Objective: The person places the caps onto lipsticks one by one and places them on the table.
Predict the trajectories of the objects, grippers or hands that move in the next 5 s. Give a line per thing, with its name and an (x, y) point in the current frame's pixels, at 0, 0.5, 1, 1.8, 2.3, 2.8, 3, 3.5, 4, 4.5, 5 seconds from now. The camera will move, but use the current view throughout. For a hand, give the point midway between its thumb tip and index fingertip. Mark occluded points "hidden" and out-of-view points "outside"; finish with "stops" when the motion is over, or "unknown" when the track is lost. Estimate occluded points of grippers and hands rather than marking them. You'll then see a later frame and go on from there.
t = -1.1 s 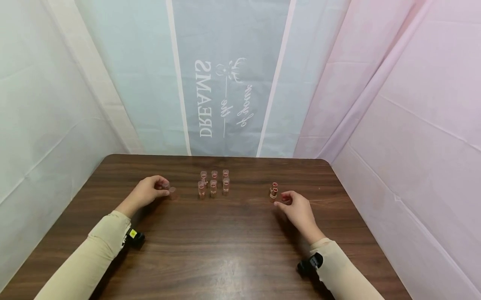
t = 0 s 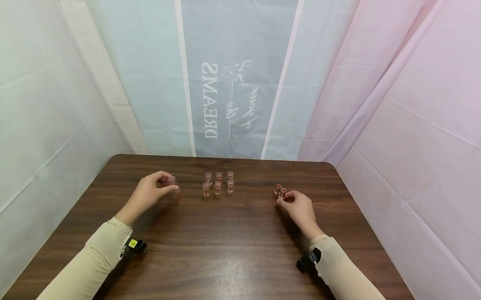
rose-gold lipstick tube: (282, 194) (267, 181) (229, 195) (217, 203) (215, 201) (215, 200) (216, 201) (215, 202) (214, 200) (212, 202) (212, 203)
clear lipstick cap: (171, 181) (186, 185) (204, 184) (216, 188) (214, 191) (215, 192) (215, 194) (215, 198) (214, 195) (212, 196) (212, 198)
left hand: (177, 186) (192, 190) (210, 191) (220, 194) (220, 198) (220, 200) (220, 201) (218, 204) (200, 189) (187, 180) (183, 179)
right hand: (285, 201) (268, 188) (230, 203) (218, 211) (217, 207) (217, 207) (217, 208) (217, 210) (216, 203) (213, 208) (213, 209)

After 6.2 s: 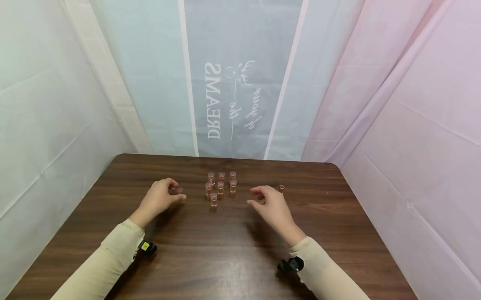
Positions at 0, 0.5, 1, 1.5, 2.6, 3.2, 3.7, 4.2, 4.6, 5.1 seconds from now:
rose-gold lipstick tube: (281, 188) (281, 188) (280, 191) (280, 191) (273, 175) (230, 199) (225, 204) stops
clear lipstick cap: (180, 192) (180, 192) (180, 188) (191, 177) (219, 185) (219, 188) (222, 186) (224, 192) stops
left hand: (182, 192) (182, 196) (182, 190) (196, 183) (224, 191) (223, 192) (226, 190) (228, 197) stops
right hand: (252, 198) (274, 191) (285, 191) (281, 195) (273, 182) (232, 207) (226, 211) (226, 208) stops

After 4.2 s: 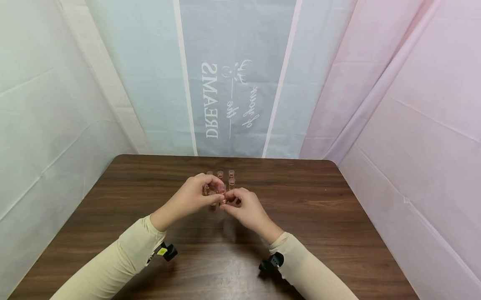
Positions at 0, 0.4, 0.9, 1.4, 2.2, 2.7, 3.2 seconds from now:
left hand: (226, 195) (226, 195) (226, 196) (227, 194) (212, 190) stops

